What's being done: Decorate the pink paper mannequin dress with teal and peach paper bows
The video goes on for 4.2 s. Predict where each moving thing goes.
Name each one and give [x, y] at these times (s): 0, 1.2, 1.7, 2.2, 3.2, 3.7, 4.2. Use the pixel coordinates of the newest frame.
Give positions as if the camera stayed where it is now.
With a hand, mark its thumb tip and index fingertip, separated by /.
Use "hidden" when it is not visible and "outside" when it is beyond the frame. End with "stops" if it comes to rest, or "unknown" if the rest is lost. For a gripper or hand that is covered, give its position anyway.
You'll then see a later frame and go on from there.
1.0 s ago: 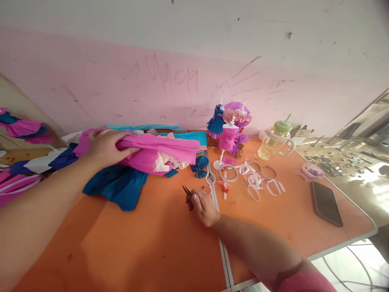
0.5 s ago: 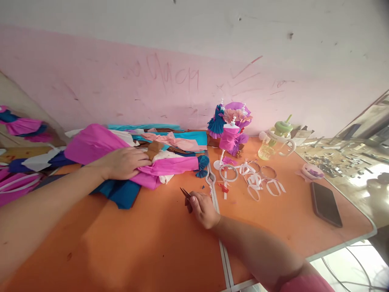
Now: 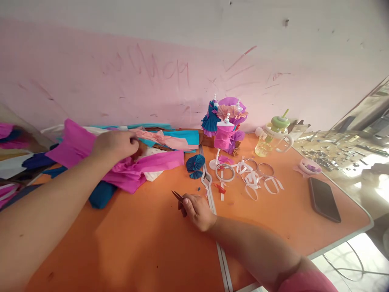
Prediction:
small thread snips: [181, 200] [182, 197] [192, 191] [192, 201] [194, 250] [196, 262] [188, 270]
magenta crepe paper sheet: [119, 166] outside stops
large peach crepe paper sheet: [163, 140] hidden [144, 184] [145, 199] [143, 181] [151, 181] [139, 184]
right hand: [185, 199]/[181, 210] [186, 196]/[182, 207] [198, 188]/[192, 194] [193, 215]/[196, 204] [193, 237]/[188, 252] [192, 241]/[187, 260] [190, 243]/[182, 263]

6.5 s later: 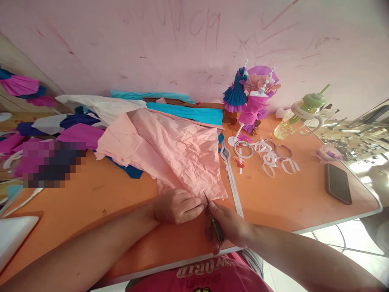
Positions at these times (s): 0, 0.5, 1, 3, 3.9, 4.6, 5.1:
small thread snips: [213, 218] [210, 216] [209, 214] hidden [207, 205] stops
large peach crepe paper sheet: [170, 152] [168, 151] [168, 151] [159, 148] [161, 149] stops
left hand: [198, 209]/[204, 207] [197, 211]/[201, 210] [195, 214]/[200, 215] [196, 224]/[199, 224] [196, 220]/[200, 221] [193, 215]/[197, 217] [194, 219]/[197, 221]

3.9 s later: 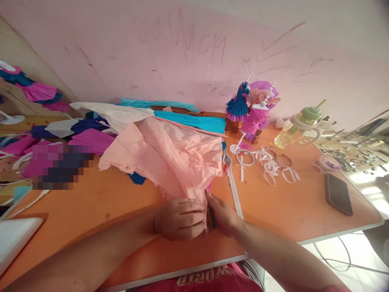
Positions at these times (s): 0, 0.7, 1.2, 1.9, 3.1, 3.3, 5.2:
small thread snips: [210, 213] [208, 212] [208, 211] [208, 209] [206, 198] [206, 192] [208, 188]
left hand: [200, 227]/[203, 227] [196, 222]/[200, 224] [197, 226]/[200, 228] [199, 239]/[200, 241] [200, 258]/[200, 260] [199, 260]/[199, 260] unknown
right hand: [207, 191]/[200, 200] [209, 195]/[198, 209] [208, 195]/[204, 211] [207, 189]/[199, 193] [206, 182]/[198, 191] [206, 180]/[197, 191] [208, 174]/[201, 183]

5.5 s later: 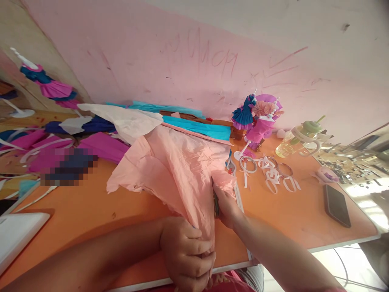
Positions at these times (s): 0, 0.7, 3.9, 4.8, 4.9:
small thread snips: [215, 197] [215, 191] hidden [227, 181] [227, 181]
large peach crepe paper sheet: hidden [176, 165] [180, 160] [180, 156] [180, 156]

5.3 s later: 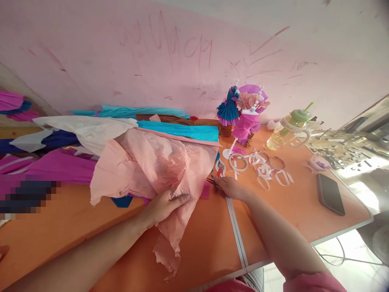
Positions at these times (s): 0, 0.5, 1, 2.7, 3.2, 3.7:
small thread snips: [214, 182] [212, 181] [211, 178] [202, 177] [196, 179] [193, 181]
left hand: [191, 195]/[192, 196] [188, 194]/[191, 194] [190, 193]/[192, 188] [193, 197]/[194, 194] [193, 199]/[192, 199] [194, 202]/[187, 206]
right hand: [215, 176]/[219, 193] [208, 173]/[216, 187] [208, 170]/[216, 183] [196, 174]/[205, 184] [194, 176]/[200, 187] [192, 181]/[203, 188]

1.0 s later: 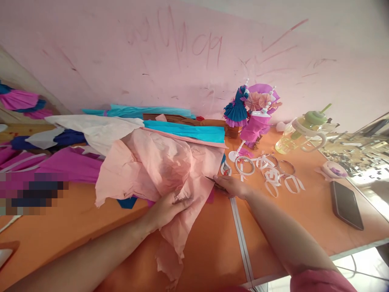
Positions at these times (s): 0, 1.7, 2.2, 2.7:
small thread snips: [216, 183] [207, 181] [201, 183] [197, 185]
left hand: [194, 199]/[196, 193] [197, 203]/[198, 199] [197, 205]/[196, 204] [198, 208]/[191, 212]
right hand: [214, 175]/[222, 188] [201, 178]/[209, 189] [199, 181]/[205, 191] [196, 185]/[208, 193]

